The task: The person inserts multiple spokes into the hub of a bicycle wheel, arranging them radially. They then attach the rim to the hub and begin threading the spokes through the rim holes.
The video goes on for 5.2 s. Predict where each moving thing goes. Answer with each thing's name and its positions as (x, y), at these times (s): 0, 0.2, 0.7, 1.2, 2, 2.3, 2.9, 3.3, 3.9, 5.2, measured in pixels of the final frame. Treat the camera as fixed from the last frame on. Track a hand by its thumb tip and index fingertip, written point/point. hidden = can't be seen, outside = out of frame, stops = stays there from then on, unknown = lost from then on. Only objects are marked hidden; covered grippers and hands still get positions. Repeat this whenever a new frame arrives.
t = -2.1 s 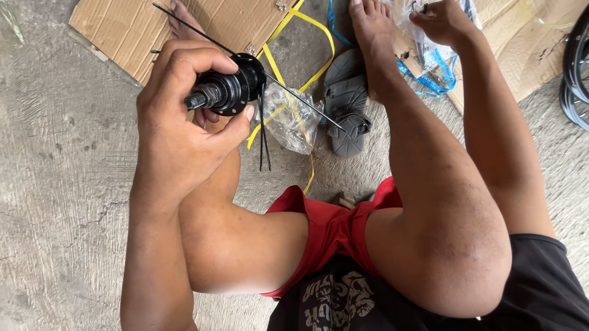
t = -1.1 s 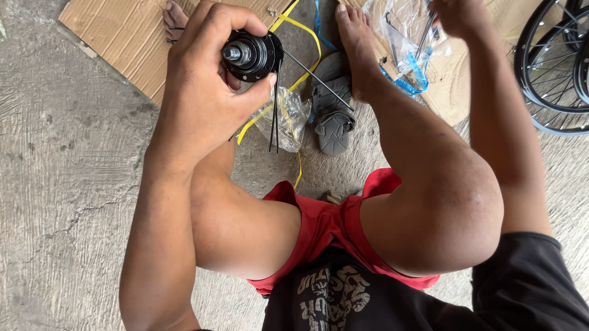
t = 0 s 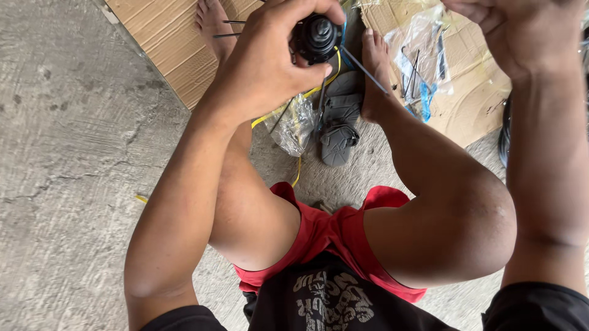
black bicycle wheel hub: (318, 39) (325, 28) (341, 28) (354, 33) (363, 30) (366, 29) (362, 28) (362, 27) (365, 28) (317, 45)
small bunch of black spokes: hidden hidden (415, 20) (444, 25) (417, 35) (414, 26) (403, 21) (401, 21) hidden hidden
left hand: (325, 67)/(333, 21) (343, 41)/(341, 13) (362, 38)/(363, 5) (372, 40)/(370, 1) (363, 41)/(364, 17) (366, 40)/(358, 23) (365, 37)/(357, 38) (367, 33)/(361, 35) (370, 36)/(366, 40) (330, 56)/(314, 35)
right hand: outside outside/(429, 6) (392, 42)/(389, 38) (384, 49)/(386, 43) (392, 56)/(390, 50) (396, 49)/(398, 45) (392, 38)/(395, 37) (390, 38)/(391, 37) (389, 58)/(392, 50) (433, 67)/(433, 62)

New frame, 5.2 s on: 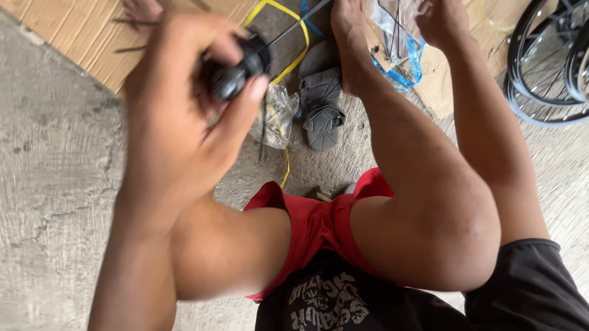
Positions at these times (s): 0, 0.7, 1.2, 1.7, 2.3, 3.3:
black bicycle wheel hub: (237, 69) (239, 55) (244, 49) (267, 56) (279, 53) (293, 60)
small bunch of black spokes: hidden hidden outside (415, 52) (439, 69) (442, 64)
left hand: (258, 77)/(227, 59) (267, 80)/(251, 53) (263, 66)/(247, 41) (289, 74)/(275, 39) (311, 68)/(283, 27) (326, 78)/(305, 26)

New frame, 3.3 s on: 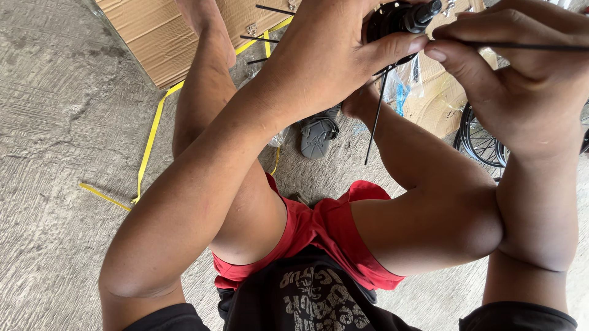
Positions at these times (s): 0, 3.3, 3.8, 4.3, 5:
black bicycle wheel hub: (398, 28) (355, 10) (354, 11) (346, 16) (351, 16)
small bunch of black spokes: hidden hidden (450, 90) (429, 108) (421, 94)
left hand: (420, 47)/(418, 5) (366, 27)/(357, 1) (373, 26)/(356, 8) (369, 26)/(354, 14) (370, 33)/(353, 10)

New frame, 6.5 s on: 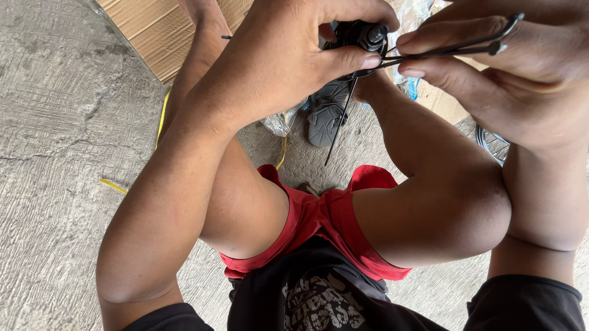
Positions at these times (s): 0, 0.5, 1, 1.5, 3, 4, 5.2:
black bicycle wheel hub: (360, 44) (361, 51) (364, 55) (362, 52) (373, 30) (387, 13) (368, 34)
small bunch of black spokes: (446, 51) (446, 42) (450, 42) (409, 60) hidden hidden hidden
clear plastic spoke bag with blue trim: (410, 20) (410, 20) (410, 20) (410, 20) (394, 59) (396, 55) hidden
left hand: (380, 62)/(391, 28) (378, 68)/(393, 38) (380, 74)/(388, 49) (377, 72)/(388, 43) (370, 43)/(381, 2) (360, 40)/outside (350, 53)/(372, 24)
right hand: (418, 67)/(420, 46) (408, 68)/(411, 45) (409, 74)/(415, 50) (414, 70)/(423, 27) (400, 59)/(403, 44) (396, 66)/(407, 46) unknown

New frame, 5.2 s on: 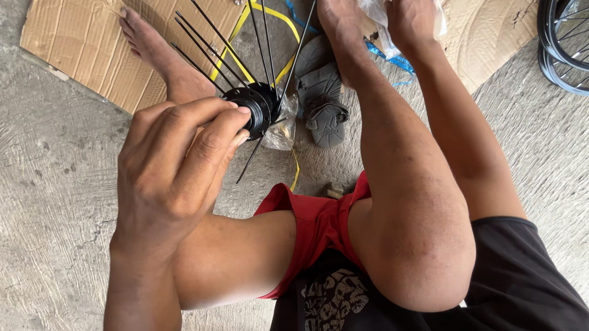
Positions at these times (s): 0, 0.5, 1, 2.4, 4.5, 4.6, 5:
black bicycle wheel hub: (253, 110) (253, 112) (237, 118) (252, 143) (240, 115) (239, 117) (239, 130)
clear plastic spoke bag with blue trim: hidden (408, 21) (370, 31) stops
left hand: (247, 132)/(244, 109) (248, 133)/(247, 110) (232, 128)/(238, 107) (245, 146)/(245, 123) (231, 136)/(240, 112) (230, 136)/(240, 112) (227, 144)/(242, 121)

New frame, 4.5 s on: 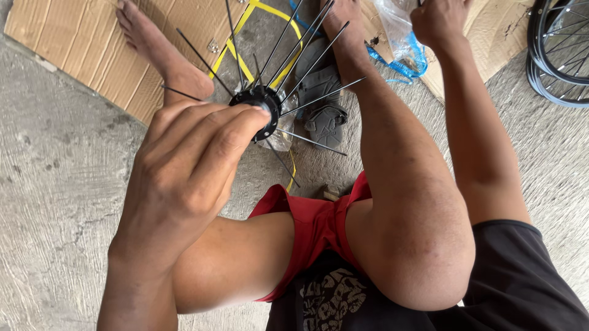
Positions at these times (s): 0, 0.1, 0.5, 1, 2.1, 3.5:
black bicycle wheel hub: (257, 111) (256, 113) (258, 126) (271, 164) (238, 175) (256, 180)
small bunch of black spokes: hidden hidden (429, 25) (327, 86) (352, 101) (295, 178)
left hand: (245, 132)/(259, 108) (244, 132)/(259, 108) (242, 140)/(263, 116) (266, 172)/(281, 154) (227, 164)/(229, 158) (259, 171)/(254, 162)

